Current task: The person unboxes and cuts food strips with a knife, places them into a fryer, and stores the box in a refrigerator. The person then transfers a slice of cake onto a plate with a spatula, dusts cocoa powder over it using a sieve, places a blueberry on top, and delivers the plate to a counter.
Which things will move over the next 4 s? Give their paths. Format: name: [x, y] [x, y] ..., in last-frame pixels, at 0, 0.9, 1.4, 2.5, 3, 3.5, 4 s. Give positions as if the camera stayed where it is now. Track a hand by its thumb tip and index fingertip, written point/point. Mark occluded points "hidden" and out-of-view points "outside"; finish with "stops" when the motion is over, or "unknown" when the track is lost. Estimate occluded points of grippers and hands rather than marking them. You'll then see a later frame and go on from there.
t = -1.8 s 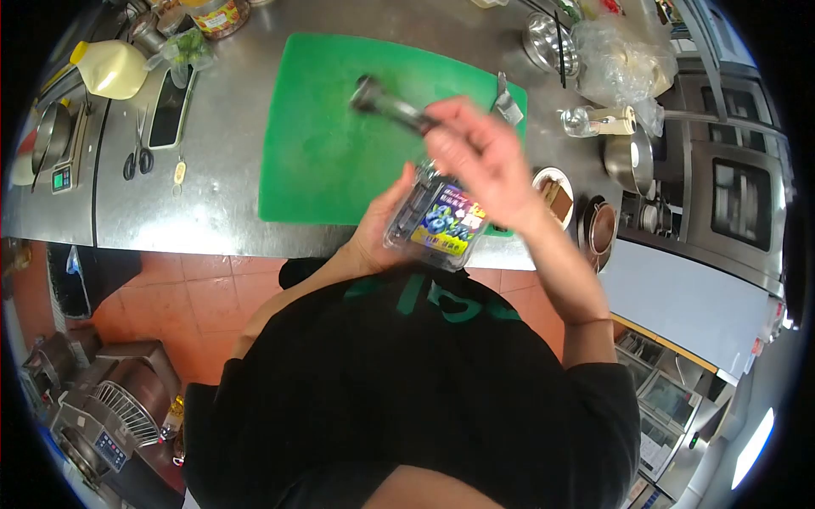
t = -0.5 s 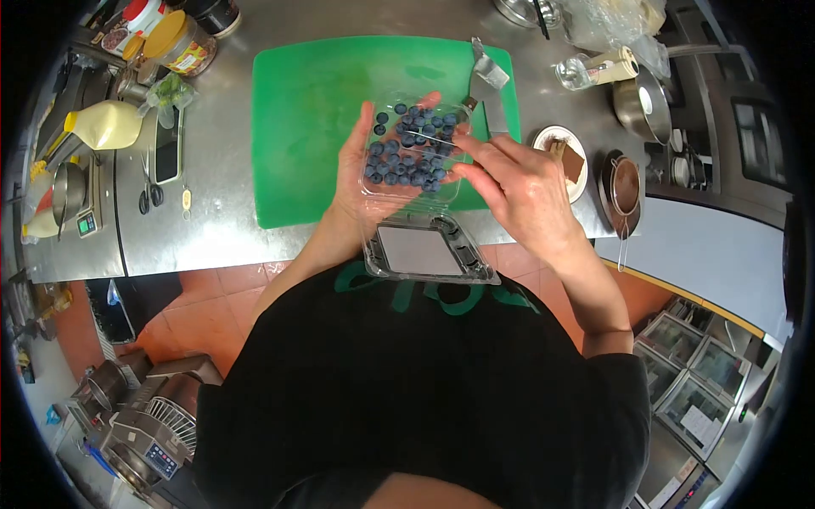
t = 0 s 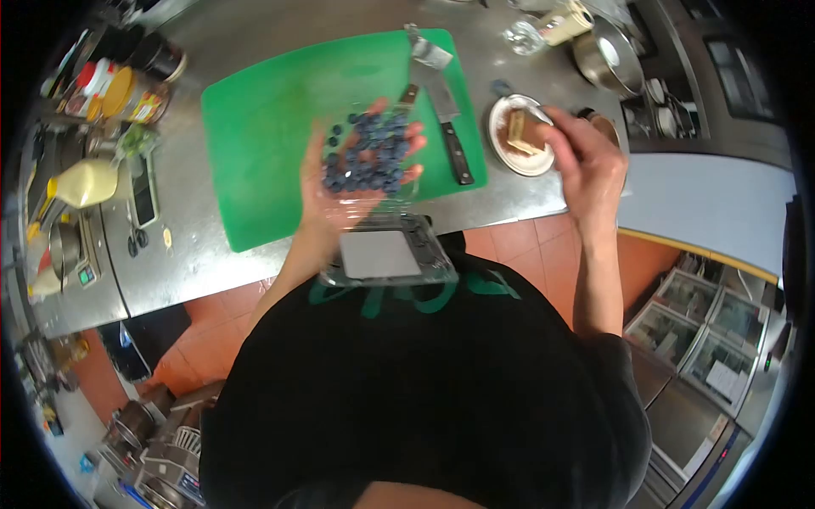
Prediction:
clear plastic blueberry box: [369, 163] [428, 213] [419, 208] [295, 25] [307, 21] stops
small metal tongs: [530, 108] [546, 139] [496, 109] [538, 30] [538, 30] [538, 30] hidden
single blueberry: [502, 88] [538, 129] hidden [537, 130] stops
cocoa sieve on dark brown dish: [602, 130] [602, 130] [602, 130] [602, 130] [602, 130] [602, 130] [613, 149]
left hand: [312, 118]/[389, 104] [406, 152]/[441, 147] [371, 224]/[408, 161] [275, 11]/[286, 11] [282, 15]/[279, 15] [493, 165]/[491, 165] [487, 180]/[483, 181]
right hand: [538, 135]/[544, 120] [560, 151]/[565, 148] [514, 119]/[519, 111] [306, 28]/[303, 14] [372, 13]/outside [628, 220]/[624, 218] [632, 194]/[627, 200]

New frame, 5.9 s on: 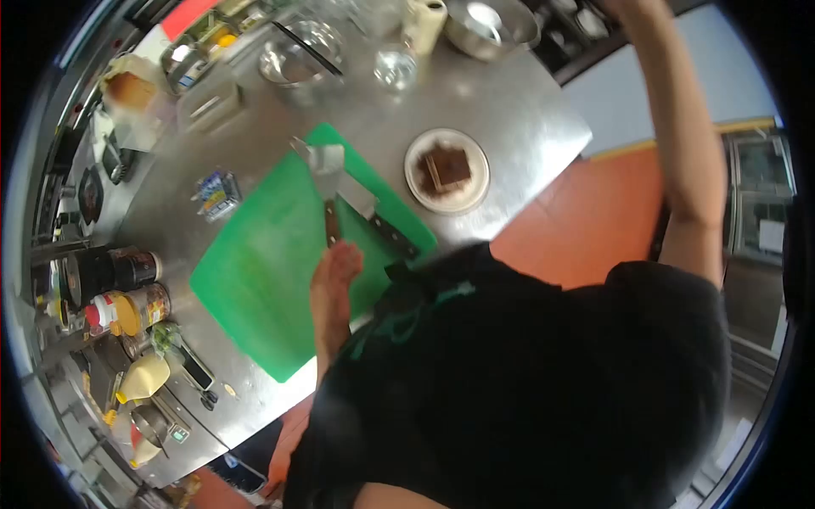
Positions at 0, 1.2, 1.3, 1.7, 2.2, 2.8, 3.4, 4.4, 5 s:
single blueberry: [451, 165] [528, 122] [548, 106] [603, 62] [562, 4] outside outside outside outside
white plate with cake slice: [447, 172] [528, 126] [549, 111] [604, 68] [563, 9] outside outside outside outside
left hand: [327, 257]/[346, 250] [493, 89]/[491, 109] [518, 77]/[512, 97] [590, 39]/[583, 55] outside outside outside outside outside
right hand: outside [562, 123]/[549, 111] [580, 110]/[566, 98] [621, 64]/[610, 59] [579, 4]/[569, 3] outside outside outside outside

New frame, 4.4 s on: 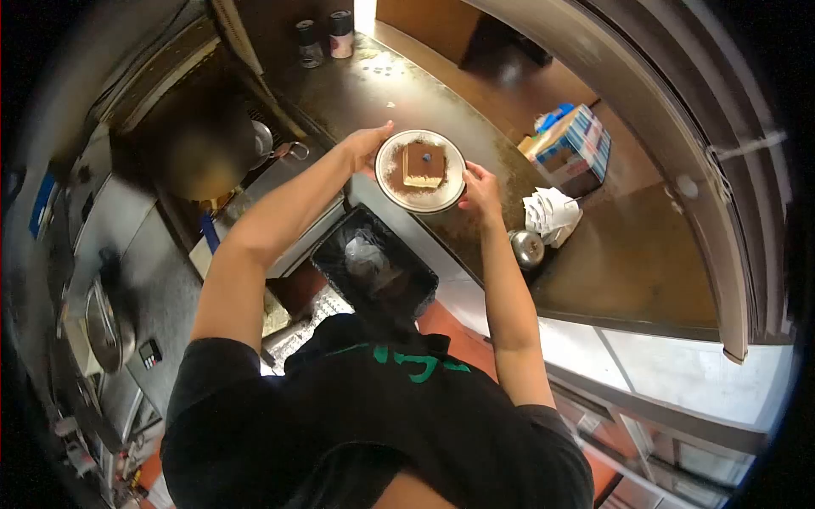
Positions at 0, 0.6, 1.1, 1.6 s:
single blueberry: [427, 158] [445, 130] hidden hidden
white plate with cake slice: [420, 171] [442, 146] [442, 146] hidden
left hand: [395, 120]/[399, 145] [398, 101]/[388, 109] [247, 415]/[247, 402] outside
right hand: [461, 171]/[462, 163] [497, 239]/[537, 225] [437, 249]/[469, 222] outside

